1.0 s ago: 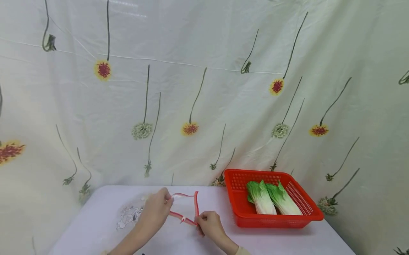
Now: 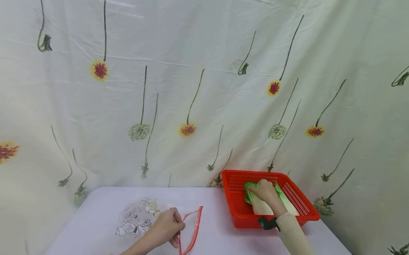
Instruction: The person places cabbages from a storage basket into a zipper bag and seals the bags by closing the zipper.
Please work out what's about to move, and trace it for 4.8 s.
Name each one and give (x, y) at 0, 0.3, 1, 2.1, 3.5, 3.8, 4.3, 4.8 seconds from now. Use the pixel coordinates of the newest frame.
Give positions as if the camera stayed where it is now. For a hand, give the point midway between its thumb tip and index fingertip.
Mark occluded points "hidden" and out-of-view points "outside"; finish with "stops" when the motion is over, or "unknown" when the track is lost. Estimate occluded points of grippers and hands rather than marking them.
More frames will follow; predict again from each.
clear printed zipper bag with red seal: (155, 225) (155, 225) (154, 226) (156, 224) (149, 229) (147, 229) (156, 227) (160, 229)
green and white cabbage: (259, 200) (259, 199) (258, 198) (221, 185) (188, 224) (185, 226) (186, 231) (188, 233)
left hand: (176, 225) (177, 225) (174, 226) (174, 215) (172, 203) (171, 201) (180, 210) (187, 217)
right hand: (243, 192) (253, 193) (250, 199) (217, 183) (178, 223) (176, 226) (177, 221) (181, 226)

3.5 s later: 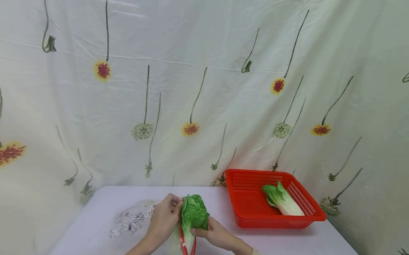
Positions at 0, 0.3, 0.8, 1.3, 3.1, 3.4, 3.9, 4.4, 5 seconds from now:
clear printed zipper bag with red seal: (152, 228) (150, 228) (160, 226) (164, 228) (178, 220) (194, 200) (195, 216) (175, 212) (167, 228)
green and white cabbage: (191, 224) (189, 225) (190, 231) (191, 233) (189, 222) (194, 204) (195, 231) (172, 229) (162, 228)
left hand: (175, 202) (175, 201) (183, 210) (190, 217) (176, 247) (162, 200) (166, 190) (143, 176) (160, 223)
right hand: (181, 222) (180, 225) (180, 220) (184, 225) (209, 203) (218, 182) (215, 181) (194, 176) (185, 190)

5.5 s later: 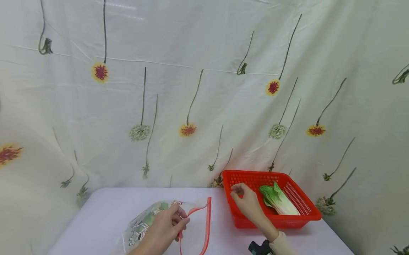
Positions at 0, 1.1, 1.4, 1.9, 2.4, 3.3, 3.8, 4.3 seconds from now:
clear printed zipper bag with red seal: (165, 230) (168, 230) (167, 231) (165, 229) (164, 228) (155, 229) (151, 231) (159, 235)
green and white cabbage: (279, 200) (278, 199) (273, 198) (262, 183) (235, 182) (186, 227) (183, 230) (185, 233)
left hand: (181, 219) (185, 230) (183, 226) (183, 216) (182, 211) (175, 206) (176, 210) (183, 216)
right hand: (224, 191) (269, 198) (267, 197) (256, 181) (231, 177) (179, 226) (173, 228) (175, 229)

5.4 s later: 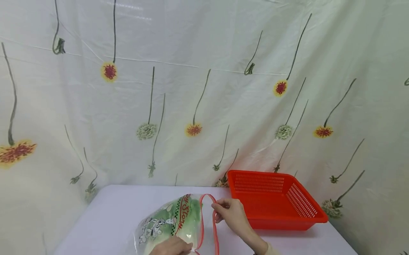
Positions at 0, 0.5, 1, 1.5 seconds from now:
clear printed zipper bag with red seal: (174, 227) (174, 201) (176, 212) (171, 209)
green and white cabbage: (158, 228) (159, 210) (158, 214) (157, 219)
green and white cabbage: (187, 225) (181, 196) (183, 212) (180, 210)
right hand: (204, 205) (207, 188) (181, 195) (194, 203)

